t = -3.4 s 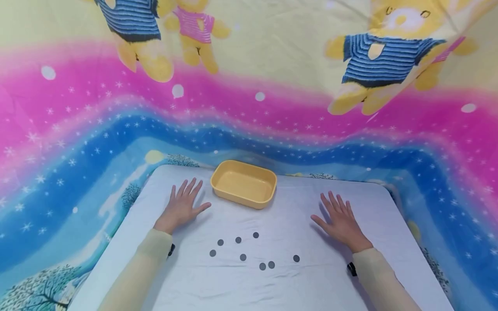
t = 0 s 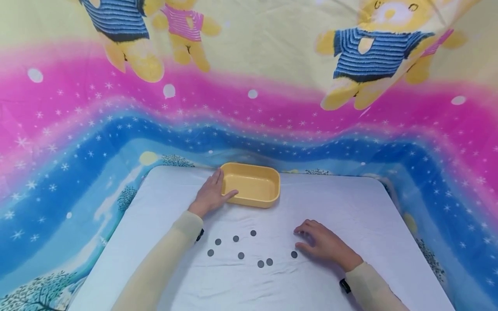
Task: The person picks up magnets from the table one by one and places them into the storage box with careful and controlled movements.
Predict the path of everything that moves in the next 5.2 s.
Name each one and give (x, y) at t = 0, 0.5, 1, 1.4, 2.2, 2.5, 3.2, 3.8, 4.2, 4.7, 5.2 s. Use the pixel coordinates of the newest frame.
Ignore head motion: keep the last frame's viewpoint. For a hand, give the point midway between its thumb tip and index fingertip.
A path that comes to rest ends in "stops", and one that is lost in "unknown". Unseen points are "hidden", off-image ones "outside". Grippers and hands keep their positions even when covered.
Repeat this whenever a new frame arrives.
yellow plastic storage box: (250, 185) (253, 186) (256, 187) (259, 187) stops
small dark round magnet: (294, 254) (294, 254) (294, 254) (293, 254) (293, 255) (291, 252) (285, 212) (272, 193) (268, 192) (264, 191) (264, 193)
right hand: (298, 241) (295, 252) (295, 256) (295, 257) (295, 256) (294, 252) (289, 213) (277, 194) (271, 192) (267, 191) (267, 193)

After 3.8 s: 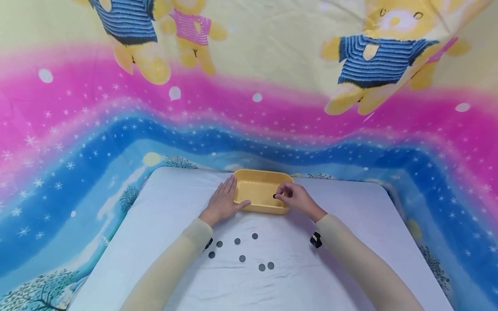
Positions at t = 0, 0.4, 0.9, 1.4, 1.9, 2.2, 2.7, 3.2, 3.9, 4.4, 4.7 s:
right hand: (279, 197) (274, 195) (270, 195) (269, 196) (269, 195) (270, 193) (268, 187) (271, 197) (266, 225) (257, 235) (255, 237)

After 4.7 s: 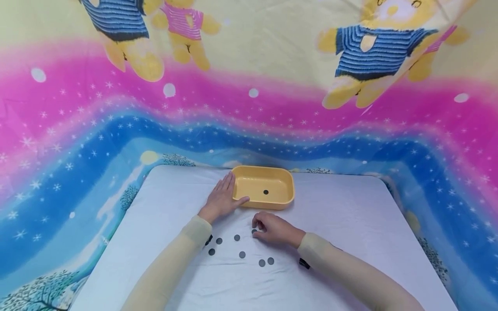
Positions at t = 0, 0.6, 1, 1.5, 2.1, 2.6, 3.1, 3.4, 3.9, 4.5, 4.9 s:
small dark round magnet: (254, 232) (254, 232) (254, 232) (253, 234) (256, 222) (262, 209) (268, 196) stops
right hand: (255, 233) (256, 234) (255, 235) (256, 235) (259, 223) (265, 210) (271, 197) stops

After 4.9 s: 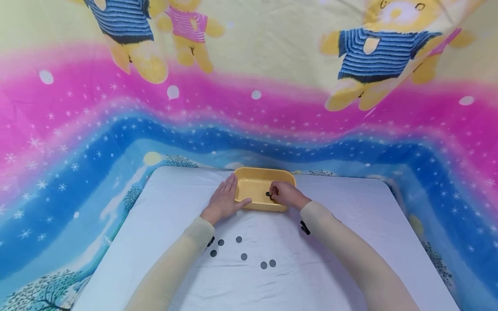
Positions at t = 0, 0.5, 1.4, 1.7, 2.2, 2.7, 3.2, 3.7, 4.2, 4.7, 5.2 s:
right hand: (274, 196) (274, 198) (274, 196) (273, 193) (273, 194) (276, 206) (277, 227) (276, 251) (277, 263) stops

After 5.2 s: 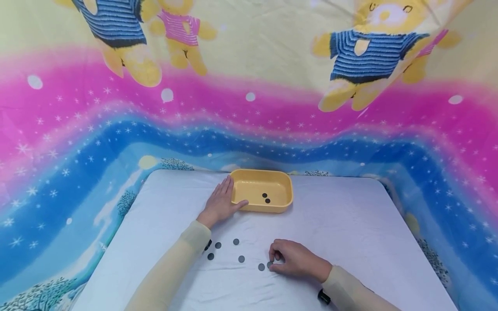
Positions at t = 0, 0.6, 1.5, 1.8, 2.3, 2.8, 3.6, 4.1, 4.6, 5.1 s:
small dark round magnet: (270, 265) (269, 265) (268, 268) (267, 261) (268, 244) (271, 228) (270, 205) (270, 198) (267, 194) (264, 193)
right hand: (273, 267) (273, 267) (272, 269) (270, 263) (272, 246) (275, 231) (274, 208) (274, 200) (271, 196) (267, 195)

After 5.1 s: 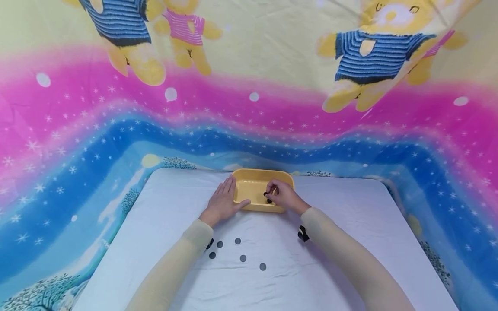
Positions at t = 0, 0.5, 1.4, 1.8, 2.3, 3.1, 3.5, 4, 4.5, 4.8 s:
right hand: (269, 195) (266, 195) (265, 198) (265, 198) (265, 198) (264, 191) (266, 199) (267, 222) (264, 250) (264, 261)

